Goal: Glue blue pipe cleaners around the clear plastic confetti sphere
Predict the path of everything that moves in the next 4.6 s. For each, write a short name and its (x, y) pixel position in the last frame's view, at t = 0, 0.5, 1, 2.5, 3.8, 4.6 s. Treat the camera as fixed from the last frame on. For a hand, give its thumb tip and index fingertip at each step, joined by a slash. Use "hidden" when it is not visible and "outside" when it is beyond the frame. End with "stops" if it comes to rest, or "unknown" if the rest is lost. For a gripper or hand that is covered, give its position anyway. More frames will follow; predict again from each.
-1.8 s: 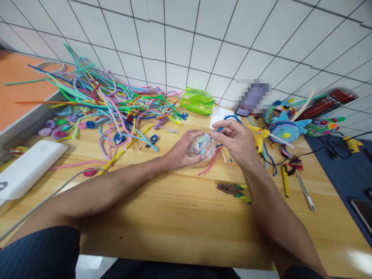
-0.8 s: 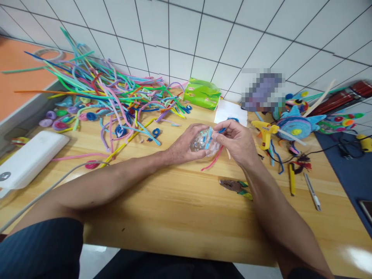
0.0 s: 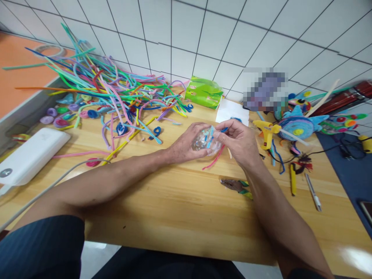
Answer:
dark blue pipe cleaner: (228, 126) (226, 126) (226, 124) (221, 131) (222, 123) (219, 122)

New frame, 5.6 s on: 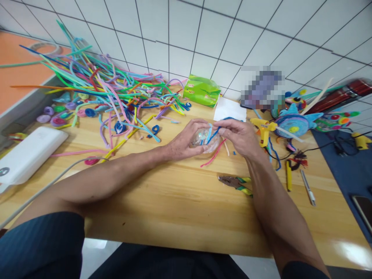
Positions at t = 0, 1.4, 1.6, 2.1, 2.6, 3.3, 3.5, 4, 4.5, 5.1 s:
dark blue pipe cleaner: (220, 126) (216, 129) (217, 123) (218, 121) (218, 121) (216, 122) (216, 122) (220, 123) (220, 126) (216, 134)
left hand: (207, 150)/(213, 128) (206, 152)/(214, 130) (207, 151)/(212, 129) (207, 151)/(212, 129) (207, 154)/(213, 130) (210, 141)/(211, 126) (210, 144)/(210, 129) (210, 148)/(212, 131) stops
right hand: (215, 130)/(212, 125) (212, 135)/(211, 128) (209, 141)/(208, 125) (210, 139)/(208, 125) (211, 139)/(208, 125) (204, 140)/(205, 125) (207, 139)/(204, 127) (212, 135)/(211, 133) (213, 139)/(211, 138) (212, 136)/(211, 134)

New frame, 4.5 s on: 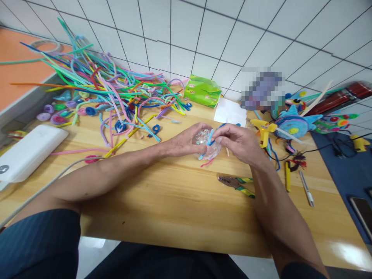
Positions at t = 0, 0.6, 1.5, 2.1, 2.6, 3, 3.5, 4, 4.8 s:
dark blue pipe cleaner: (221, 126) (216, 134) (218, 137) (220, 132) (223, 132) (223, 131) (221, 131) (222, 132) (224, 132)
right hand: (214, 139)/(211, 139) (213, 137)/(211, 134) (212, 139)/(211, 136) (212, 137)/(212, 132) stops

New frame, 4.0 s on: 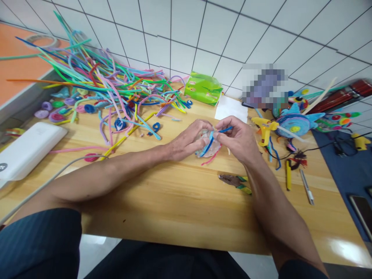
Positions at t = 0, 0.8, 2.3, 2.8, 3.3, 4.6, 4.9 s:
dark blue pipe cleaner: (224, 130) (225, 130) (224, 130) (225, 131) (226, 130) (224, 129) (218, 138)
left hand: (209, 142)/(213, 132) (209, 150)/(212, 131) (211, 151)/(217, 135) (214, 144)/(216, 131) (211, 148)/(214, 131) (215, 146)/(215, 127) (213, 149)/(216, 131)

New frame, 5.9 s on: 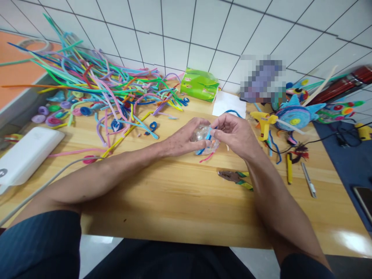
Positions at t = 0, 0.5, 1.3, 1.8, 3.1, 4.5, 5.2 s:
dark blue pipe cleaner: (212, 135) (210, 135) (209, 133) (208, 134) (212, 127) (212, 131) (212, 128)
right hand: (208, 133)/(213, 129) (212, 132)/(215, 128) (209, 131)/(211, 126) (208, 130)/(210, 126) (212, 129)/(213, 122) (213, 127)/(216, 122) (210, 128)/(214, 122)

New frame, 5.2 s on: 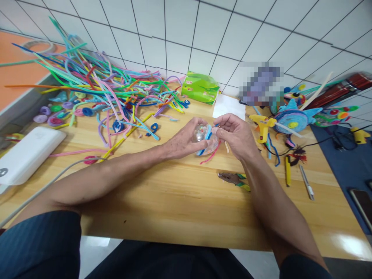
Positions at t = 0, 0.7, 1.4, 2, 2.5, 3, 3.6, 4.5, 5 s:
left hand: (210, 143)/(208, 127) (209, 137)/(207, 130) (209, 134)/(206, 130) (208, 139)/(206, 130) (208, 144)/(209, 127) (208, 142)/(209, 125) (209, 143)/(209, 127) (207, 146)/(209, 125) (208, 143)/(208, 126)

